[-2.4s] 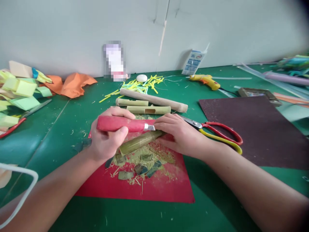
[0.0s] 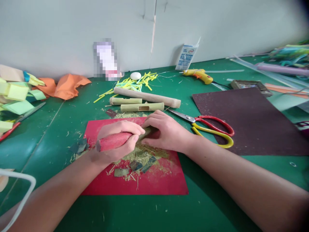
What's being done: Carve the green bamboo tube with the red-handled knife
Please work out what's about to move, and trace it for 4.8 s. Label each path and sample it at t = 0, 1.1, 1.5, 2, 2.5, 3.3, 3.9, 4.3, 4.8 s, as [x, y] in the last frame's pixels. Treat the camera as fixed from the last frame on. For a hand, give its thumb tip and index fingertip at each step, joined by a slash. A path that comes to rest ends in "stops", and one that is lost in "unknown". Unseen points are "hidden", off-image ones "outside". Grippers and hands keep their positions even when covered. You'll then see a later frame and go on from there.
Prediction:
red-handled carving knife: [118, 140] [103, 146] [116, 136] [116, 140] [105, 138] [117, 133] [106, 140] [102, 133] [116, 133]
green bamboo tube: [142, 136] [136, 136] [139, 135] [142, 133] [136, 136] [137, 136] [136, 136] [134, 137] [137, 136]
left hand: [138, 133]/[144, 134] [123, 134]/[122, 144] [136, 131]/[138, 130] [136, 134]/[141, 136] [125, 129]/[130, 135] [135, 129]/[140, 128] [127, 132]/[128, 139] [121, 124]/[127, 130] [137, 129]/[141, 129]

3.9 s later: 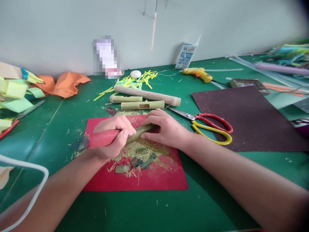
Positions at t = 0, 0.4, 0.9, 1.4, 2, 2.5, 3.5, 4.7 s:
red-handled carving knife: [108, 137] [103, 130] [118, 131] [117, 130] [104, 132] [116, 129] [111, 138] [118, 133]
green bamboo tube: [137, 133] [135, 135] [138, 134] [137, 133] [135, 135] [136, 134] [138, 133] [142, 130]
left hand: [129, 129]/[129, 136] [122, 121]/[128, 127] [138, 126]/[142, 126] [136, 125]/[141, 126] [126, 122]/[128, 130] [138, 126]/[140, 125] [131, 128]/[131, 136] [139, 129]/[140, 127]

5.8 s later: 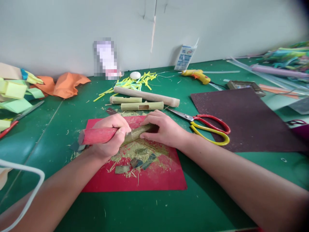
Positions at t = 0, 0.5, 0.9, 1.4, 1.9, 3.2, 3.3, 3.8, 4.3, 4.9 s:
red-handled carving knife: [103, 135] [105, 140] [105, 154] [105, 136] [104, 132] [118, 136] [119, 137] [109, 145] [105, 144] [113, 119]
green bamboo tube: [135, 135] [135, 136] [135, 135] [135, 136] [135, 137] [142, 132] [143, 132] [137, 134] [136, 135] [134, 136]
left hand: [125, 127]/[127, 134] [115, 147]/[129, 137] [125, 147]/[133, 144] [120, 127]/[128, 134] [117, 123]/[123, 129] [138, 132]/[142, 131] [137, 132]/[144, 131] [130, 134]/[135, 137] [126, 133]/[130, 136] [127, 118]/[128, 125]

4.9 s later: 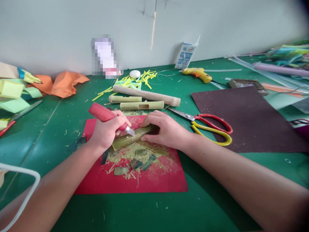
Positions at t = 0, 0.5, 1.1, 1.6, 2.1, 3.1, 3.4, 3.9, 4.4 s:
red-handled carving knife: [111, 119] [111, 144] [114, 146] [112, 123] [115, 136] [111, 142] [102, 145] [100, 142] [107, 162]
green bamboo tube: [134, 137] [138, 133] [141, 132] [135, 137] [139, 132] [139, 132] [135, 135] [134, 135] [135, 132]
left hand: [126, 118]/[127, 125] [132, 134]/[135, 137] [137, 136]/[138, 142] [131, 123]/[132, 130] [136, 130]/[139, 131] [132, 134]/[137, 135] [125, 134]/[128, 139] [123, 131]/[128, 135] [129, 146]/[135, 146]

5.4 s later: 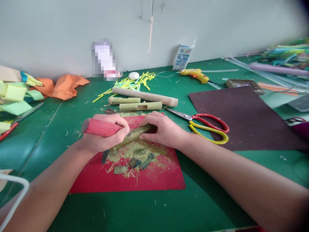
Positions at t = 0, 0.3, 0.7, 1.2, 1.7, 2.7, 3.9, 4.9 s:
red-handled carving knife: [105, 129] [114, 131] [116, 135] [116, 133] [115, 133] [100, 140] [114, 128] [114, 139]
green bamboo tube: [132, 136] [137, 134] [141, 131] [141, 131] [138, 133] [133, 135] [135, 131] [141, 131]
left hand: [127, 129]/[128, 133] [134, 130]/[135, 129] [137, 134]/[140, 131] [137, 133]/[139, 128] [135, 130]/[138, 128] [122, 130]/[126, 136] [133, 125]/[136, 127] [134, 132]/[139, 134]

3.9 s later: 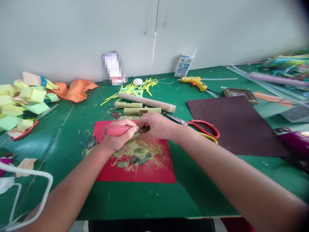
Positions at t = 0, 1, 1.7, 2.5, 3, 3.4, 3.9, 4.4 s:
red-handled carving knife: [119, 130] [120, 139] [120, 138] [120, 137] [113, 138] [113, 139] [118, 136] [119, 136]

